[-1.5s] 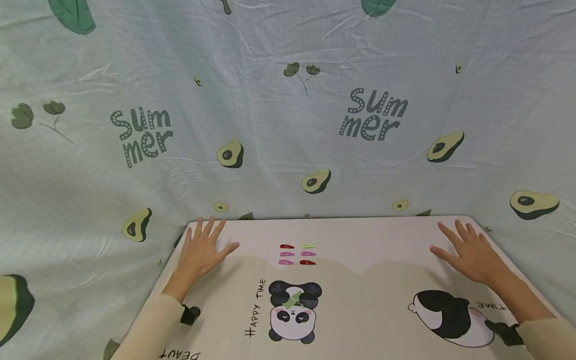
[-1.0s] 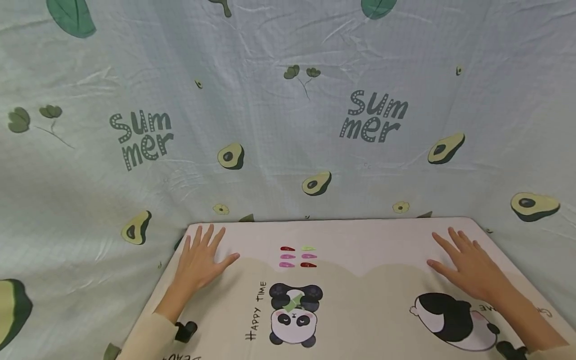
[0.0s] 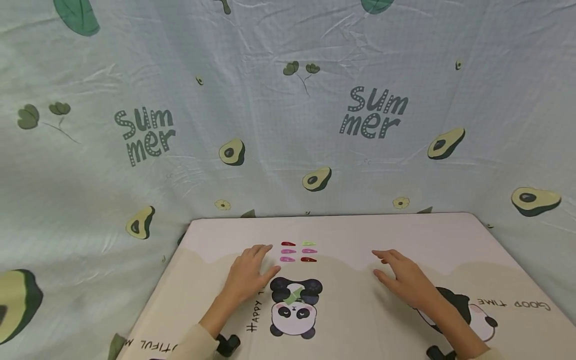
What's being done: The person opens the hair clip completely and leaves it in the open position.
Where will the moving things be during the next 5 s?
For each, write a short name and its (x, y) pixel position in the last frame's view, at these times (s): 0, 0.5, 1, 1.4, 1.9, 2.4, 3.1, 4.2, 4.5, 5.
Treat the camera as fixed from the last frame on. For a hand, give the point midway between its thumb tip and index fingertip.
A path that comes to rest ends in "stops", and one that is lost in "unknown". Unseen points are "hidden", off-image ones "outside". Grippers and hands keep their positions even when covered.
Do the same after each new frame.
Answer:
red snap hair clip: (309, 260) (309, 260) (309, 260) (309, 260) (307, 259) (307, 260) (314, 257) (331, 259) stops
left hand: (272, 257) (287, 257) (296, 257) (297, 257) (298, 257) (299, 258) (305, 255) (320, 257) stops
right hand: (369, 261) (336, 260) (318, 258) (312, 260) (311, 259) (311, 260) (318, 259) (336, 263) stops

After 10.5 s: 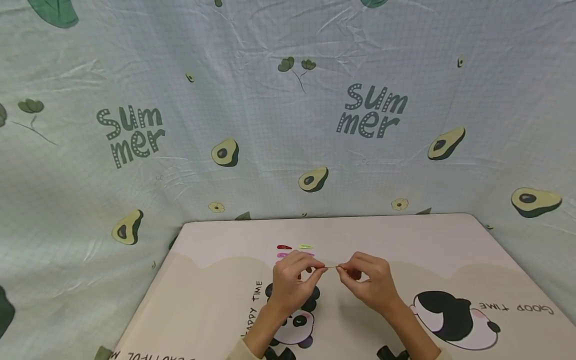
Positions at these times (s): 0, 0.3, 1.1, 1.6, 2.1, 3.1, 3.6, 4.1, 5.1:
red snap hair clip: (330, 267) (331, 267) (331, 267) (332, 267) (331, 265) (333, 261) (343, 244) (349, 238) (350, 242)
left hand: (320, 267) (321, 267) (322, 267) (322, 267) (321, 265) (321, 261) (330, 245) (338, 238) (340, 243)
right hand: (335, 272) (335, 272) (335, 274) (335, 273) (335, 269) (339, 267) (349, 247) (353, 241) (355, 246)

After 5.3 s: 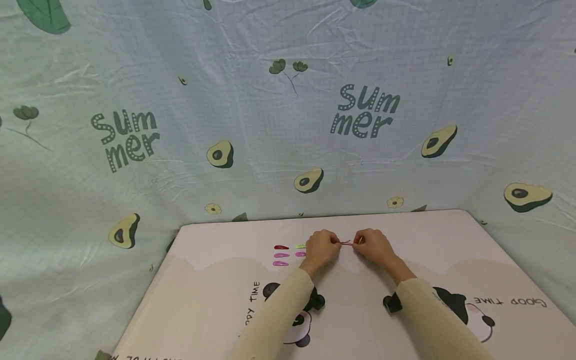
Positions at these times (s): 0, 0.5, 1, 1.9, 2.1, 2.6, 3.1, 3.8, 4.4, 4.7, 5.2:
pink snap hair clip: (301, 254) (301, 254) (301, 254) (301, 254) (301, 254) (301, 254) (302, 255) (307, 249) (321, 247) (328, 254) (333, 258)
left hand: (336, 243) (335, 244) (333, 239) (297, 232) (292, 239) (292, 253) (293, 253) (296, 250) (310, 248) (316, 254) (319, 260)
right hand: (351, 246) (350, 246) (352, 241) (316, 236) (310, 242) (306, 253) (306, 255) (311, 249) (327, 249) (335, 255) (339, 260)

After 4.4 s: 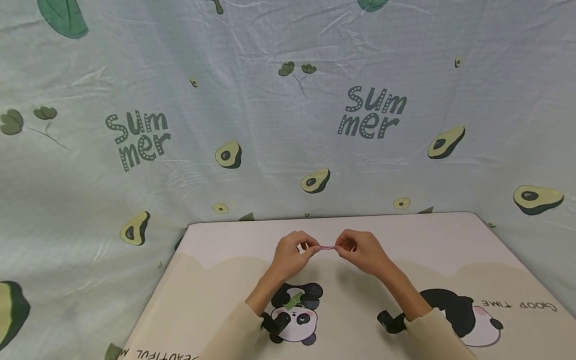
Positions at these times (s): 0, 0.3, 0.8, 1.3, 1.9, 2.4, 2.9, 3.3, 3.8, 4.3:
pink snap hair clip: (327, 247) (334, 254) (338, 258) (341, 262) stops
left hand: (316, 247) (322, 253) (325, 259) (329, 261) stops
right hand: (333, 249) (341, 255) (345, 260) (348, 264) (346, 266) (346, 268) stops

